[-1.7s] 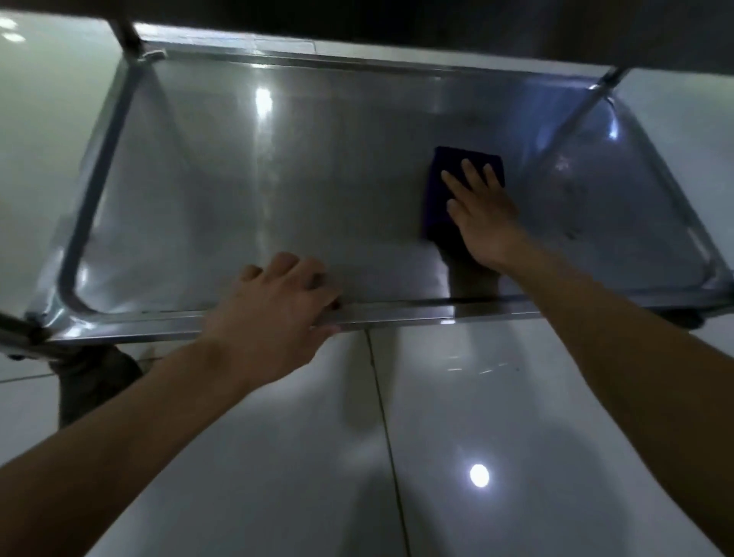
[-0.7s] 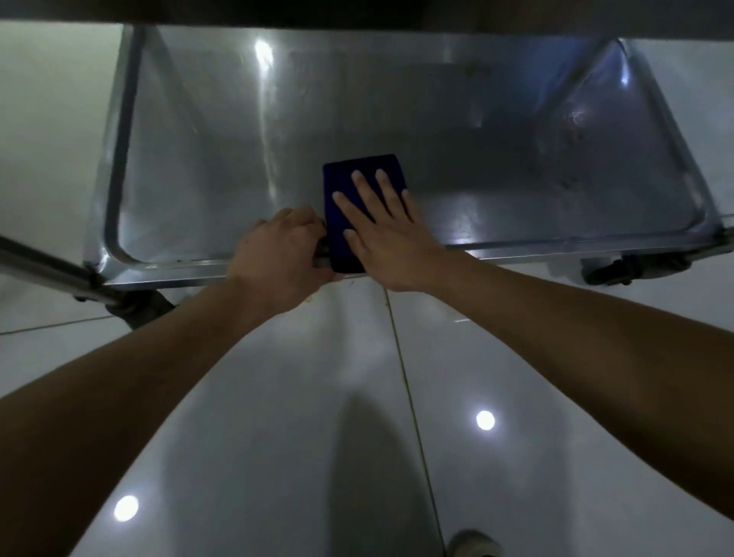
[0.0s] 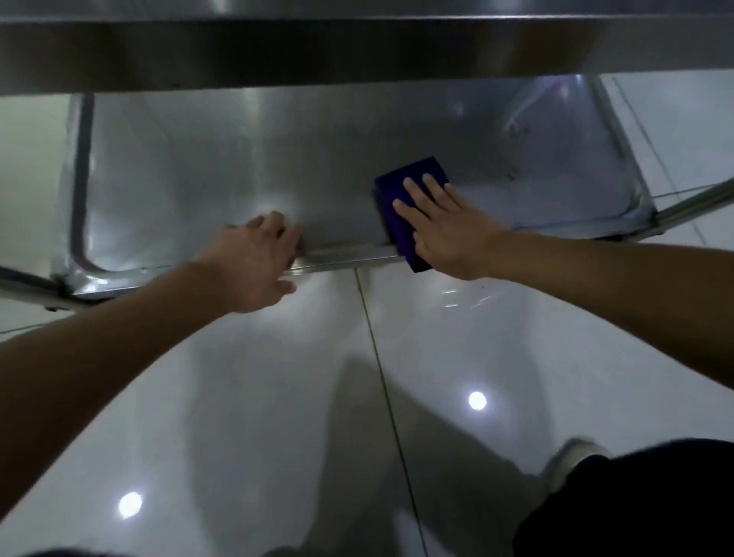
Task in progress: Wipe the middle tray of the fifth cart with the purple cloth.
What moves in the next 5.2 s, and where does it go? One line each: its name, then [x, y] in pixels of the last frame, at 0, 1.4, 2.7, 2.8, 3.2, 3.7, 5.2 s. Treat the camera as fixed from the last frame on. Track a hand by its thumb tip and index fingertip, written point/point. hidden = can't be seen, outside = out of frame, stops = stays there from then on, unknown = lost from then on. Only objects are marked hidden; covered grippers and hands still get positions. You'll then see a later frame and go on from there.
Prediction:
purple cloth: [414, 210] [621, 191] [447, 152] [412, 151] [457, 144] [633, 125] [490, 130]
left hand: [299, 285]/[297, 237] [507, 253]/[496, 229] [406, 221]/[400, 213] [395, 226]/[393, 213] [425, 209]/[424, 201] [518, 226]/[518, 206] [419, 218]/[405, 210]
right hand: [416, 230]/[403, 193] [609, 203]/[603, 169] [432, 161]/[421, 128] [397, 163]/[384, 131] [447, 150]/[435, 120] [621, 126]/[625, 100] [473, 135]/[466, 107]

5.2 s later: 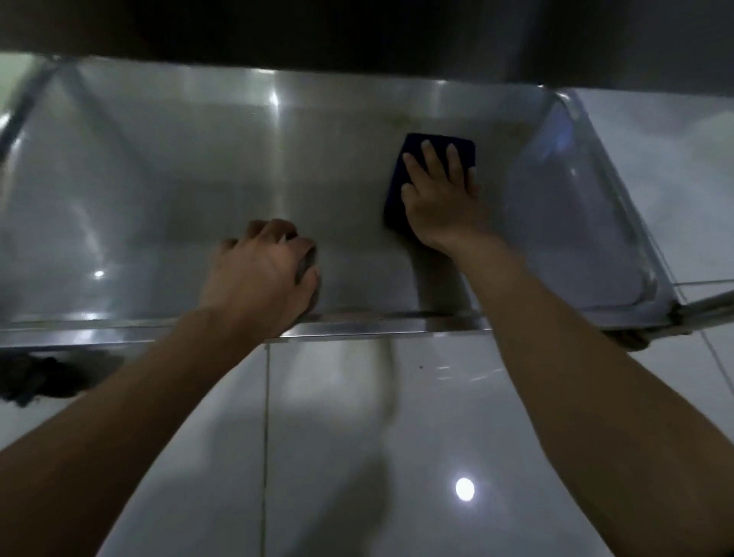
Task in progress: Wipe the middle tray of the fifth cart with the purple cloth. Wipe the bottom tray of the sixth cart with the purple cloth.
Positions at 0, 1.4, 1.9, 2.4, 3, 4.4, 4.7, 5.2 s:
purple cloth: [431, 181] [453, 308] [456, 318] outside hidden hidden hidden hidden
left hand: [314, 270]/[304, 259] [342, 288]/[324, 289] [410, 312]/[405, 309] outside unknown
right hand: [407, 183]/[408, 155] [410, 351]/[433, 282] [451, 359]/[446, 308] outside unknown

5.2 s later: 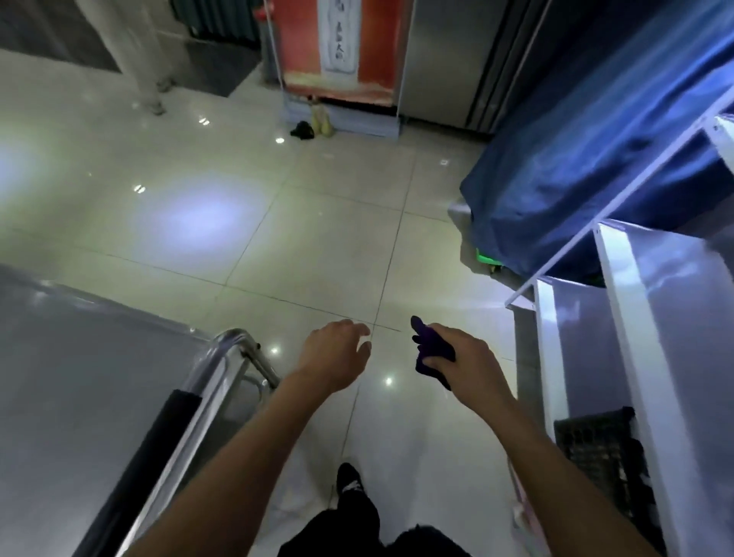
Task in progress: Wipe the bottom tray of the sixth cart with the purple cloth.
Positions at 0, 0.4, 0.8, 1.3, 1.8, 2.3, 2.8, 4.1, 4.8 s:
purple cloth: [432, 350] [391, 249] [328, 183] [205, 169] [170, 187] [202, 225] [230, 282] [233, 401] [253, 413]
left hand: [368, 340]/[368, 328] [340, 249]/[337, 245] [282, 193]/[276, 192] [167, 187]/[155, 190] [172, 220]/[168, 233] [236, 234]/[237, 248] [278, 281]/[277, 292] [279, 379]/[275, 394] [277, 379]/[277, 394]
right hand: [428, 363]/[422, 331] [389, 260]/[379, 238] [330, 192]/[318, 180] [212, 173]/[197, 171] [174, 186]/[161, 194] [205, 222]/[199, 234] [230, 282]/[226, 293] [241, 395]/[231, 411] [259, 404]/[254, 422]

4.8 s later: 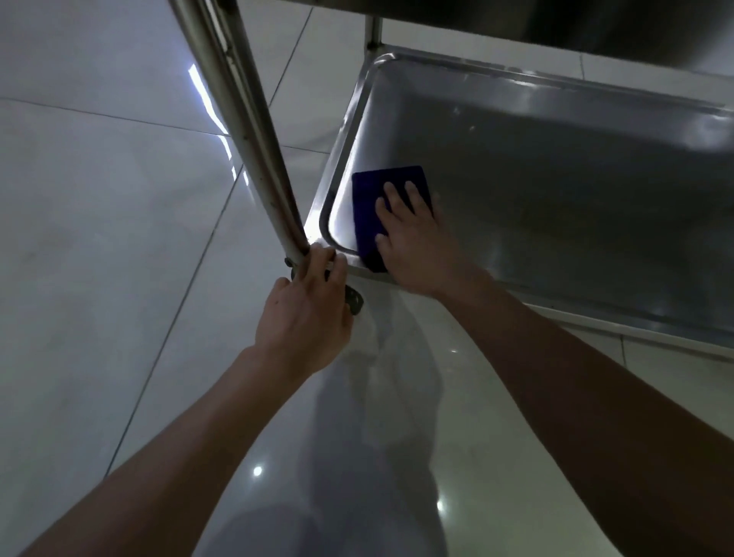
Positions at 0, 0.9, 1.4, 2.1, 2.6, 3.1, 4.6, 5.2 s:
purple cloth: [390, 215] [642, 267] [479, 214] [392, 172] [590, 243] [598, 277] [559, 243] [521, 302]
left hand: [346, 300]/[338, 262] [482, 298]/[467, 274] [365, 260]/[359, 262] [356, 263]/[347, 254] [469, 280]/[459, 285] [424, 285]/[417, 274] [455, 322]/[471, 301] [445, 315]/[457, 295]
right hand: [380, 233]/[382, 197] [623, 280]/[639, 240] [459, 220]/[455, 188] [379, 185]/[371, 155] [571, 253]/[574, 219] [580, 287]/[587, 250] [545, 249]/[541, 217] [505, 327]/[497, 285]

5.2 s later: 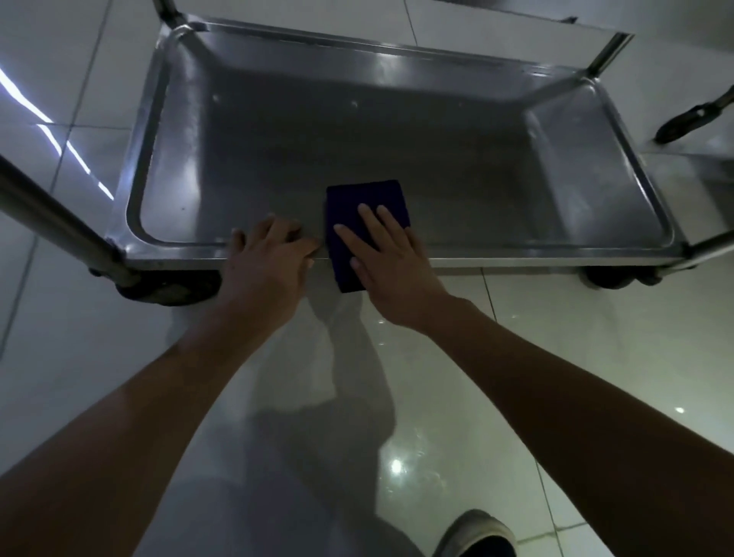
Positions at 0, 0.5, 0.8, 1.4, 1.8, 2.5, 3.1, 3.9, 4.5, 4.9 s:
purple cloth: [367, 230] [433, 231] [450, 226] [433, 234] [372, 250] [571, 264] [537, 243] [393, 199] [600, 228] [529, 207]
left hand: [304, 258]/[313, 238] [276, 256]/[287, 238] [393, 265]/[396, 246] [356, 266]/[365, 247] [278, 279]/[290, 261] [438, 289]/[412, 299] [351, 257]/[345, 241] [323, 262]/[307, 244] [439, 295]/[446, 279] [385, 226]/[379, 212]
right hand: [358, 255]/[344, 219] [427, 255]/[416, 224] [446, 249]/[433, 220] [424, 259]/[414, 226] [362, 285]/[348, 244] [571, 287]/[554, 252] [514, 259]/[517, 221] [376, 222]/[366, 184] [580, 230]/[581, 203] [505, 217]/[508, 185]

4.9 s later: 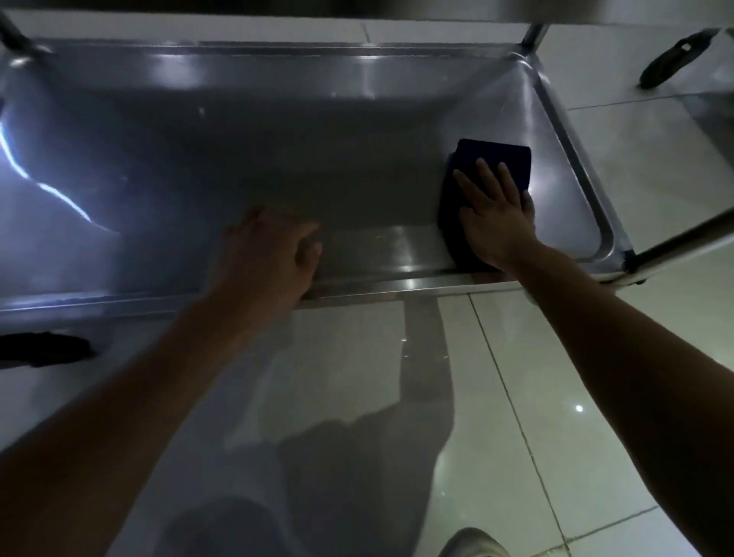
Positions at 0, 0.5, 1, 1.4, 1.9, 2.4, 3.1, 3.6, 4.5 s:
purple cloth: [487, 193] [243, 173] [334, 160] [538, 143] [593, 182] [537, 233] [364, 243] [568, 225] [518, 227]
left hand: [318, 243]/[314, 227] [247, 269]/[246, 238] [266, 262]/[255, 253] [403, 264]/[386, 234] [415, 293]/[401, 228] [419, 298]/[398, 230] [295, 291]/[300, 278] [385, 299]/[405, 268] [406, 292]/[416, 259]
right hand: [462, 208]/[462, 171] [226, 199]/[207, 168] [319, 181]/[305, 149] [520, 157]/[515, 133] [572, 191]/[570, 162] [510, 252]/[512, 216] [334, 277]/[337, 239] [537, 243]/[547, 215] [499, 277]/[495, 235]

